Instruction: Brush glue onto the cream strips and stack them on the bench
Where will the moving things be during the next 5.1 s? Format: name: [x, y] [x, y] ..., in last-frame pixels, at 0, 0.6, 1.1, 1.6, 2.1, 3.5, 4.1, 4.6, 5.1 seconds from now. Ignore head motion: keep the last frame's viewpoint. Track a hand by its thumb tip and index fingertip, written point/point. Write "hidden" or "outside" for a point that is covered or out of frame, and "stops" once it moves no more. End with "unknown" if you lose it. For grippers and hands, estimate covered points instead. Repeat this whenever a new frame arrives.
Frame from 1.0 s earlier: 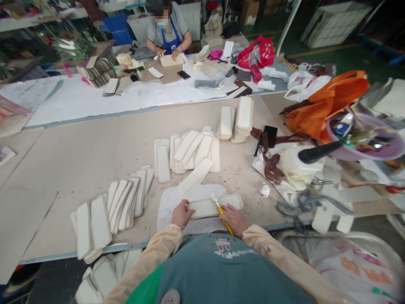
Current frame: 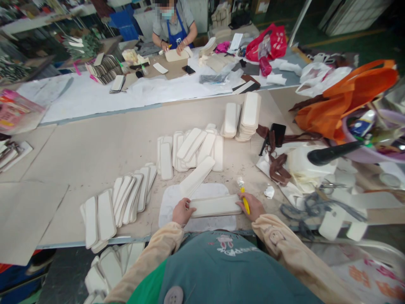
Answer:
yellow-handled glue brush: [245, 201] [244, 201] [228, 212] [247, 207] [232, 201] [219, 202] [208, 206] [217, 202] [224, 198]
cream strip: [215, 206] [215, 206] [215, 206] [218, 208] [205, 206] [182, 201] [167, 207] [102, 217] [100, 215]
left hand: [193, 209]/[190, 204] [193, 209]/[190, 205] [193, 209]/[190, 205] [197, 210]/[193, 203] [190, 187]/[185, 177] [167, 185]/[168, 184] [164, 204]/[163, 191] [102, 211]/[101, 202] [98, 210]/[94, 206]
right hand: [240, 202]/[239, 198] [240, 202]/[239, 198] [226, 216]/[223, 214] [239, 209]/[241, 205] [216, 206]/[225, 198] [204, 213]/[213, 199] [196, 214]/[204, 203] unknown

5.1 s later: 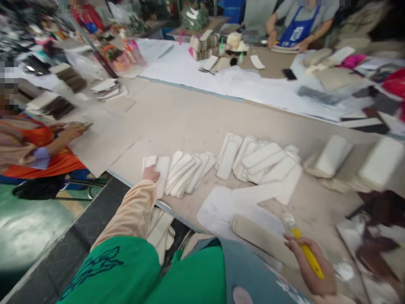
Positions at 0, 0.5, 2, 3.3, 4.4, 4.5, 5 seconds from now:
yellow-handled glue brush: [306, 252] [294, 263] [272, 254] [337, 301] outside outside outside
cream strip: [257, 193] [257, 193] [257, 193] [257, 193] [266, 194] [270, 196] [303, 261]
left hand: [163, 171]/[160, 165] [243, 245]/[248, 216] [241, 240]/[248, 220] [240, 239]/[246, 219] [246, 195]/[245, 195] [253, 200]/[252, 200] [272, 231]/[278, 231]
right hand: [292, 247]/[294, 246] [286, 253]/[279, 253] [267, 249]/[261, 253] [331, 291]/[321, 287] outside/[357, 303] outside [346, 289]/[350, 286]

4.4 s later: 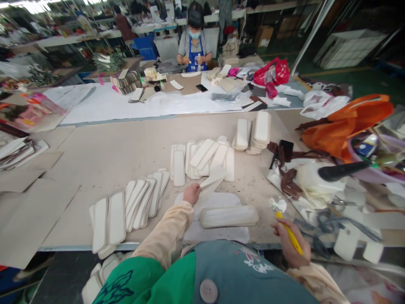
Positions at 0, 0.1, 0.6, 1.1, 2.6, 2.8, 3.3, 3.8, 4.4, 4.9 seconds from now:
yellow-handled glue brush: [289, 232] [292, 227] [281, 216] [259, 209] [228, 227] [246, 221] [258, 213] [260, 212] [261, 210] [257, 212]
cream strip: [213, 180] [213, 180] [242, 215] [229, 216] [227, 216] [225, 216] [231, 216] [228, 213] [221, 209] [216, 210]
left hand: [200, 190]/[200, 189] [203, 190]/[204, 191] [219, 206]/[224, 204] [207, 217]/[202, 212] [206, 216]/[204, 210] [206, 216]/[204, 210] [209, 216]/[207, 214] [215, 195]/[208, 193] [193, 187]/[191, 187] [186, 189]/[188, 189]
right hand: [279, 224]/[278, 220] [283, 222]/[281, 217] [267, 216]/[271, 212] [250, 208]/[253, 207] [227, 233]/[224, 228] [244, 225]/[241, 221] [253, 217]/[253, 210] [250, 222]/[253, 214] [248, 212]/[253, 208] [242, 212]/[247, 207]

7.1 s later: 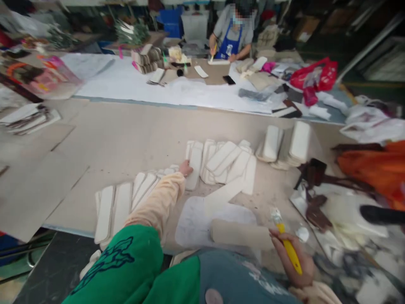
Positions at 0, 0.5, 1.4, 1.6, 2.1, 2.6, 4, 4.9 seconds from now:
yellow-handled glue brush: [288, 247] [284, 265] [249, 247] [269, 252] [283, 263] [246, 251] [309, 271] [322, 283]
left hand: [192, 171]/[192, 162] [221, 254]/[223, 224] [220, 248]/[219, 224] [220, 246]/[219, 223] [220, 247]/[219, 224] stops
right hand: [276, 243]/[280, 241] [278, 262]/[270, 257] [245, 246]/[239, 243] [263, 250]/[258, 245] [272, 256]/[266, 251] [241, 252]/[235, 248] [298, 267]/[293, 259] unknown

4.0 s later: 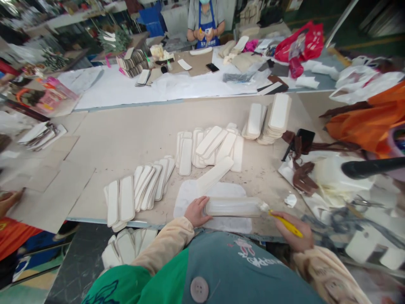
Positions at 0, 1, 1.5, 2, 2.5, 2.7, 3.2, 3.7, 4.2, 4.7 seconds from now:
yellow-handled glue brush: [285, 223] [287, 226] [289, 228] [279, 231] [265, 206] [264, 206] [262, 207] [256, 210] [251, 216] [262, 210]
cream strip: [215, 174] [215, 174] [224, 204] [237, 220] [232, 205] [232, 206] [230, 208] [224, 209] [222, 207] [226, 208]

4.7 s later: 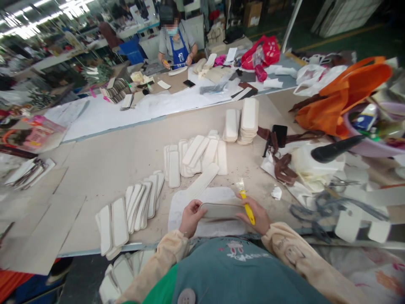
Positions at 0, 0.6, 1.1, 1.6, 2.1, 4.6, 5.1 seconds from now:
yellow-handled glue brush: [247, 207] [246, 204] [240, 206] [230, 202] [218, 198] hidden hidden
cream strip: [221, 211] [208, 195] [205, 198] [200, 196] [186, 185] [173, 169] [173, 169]
left hand: [208, 209]/[202, 208] [170, 179]/[172, 179] [160, 185]/[169, 183] [165, 187]/[167, 185] [180, 182]/[180, 178] [203, 221]/[200, 206] [204, 224]/[201, 205]
right hand: [240, 214]/[242, 206] [231, 207]/[239, 202] [225, 209]/[234, 205] [216, 204]/[226, 200] [210, 199]/[215, 198] unknown

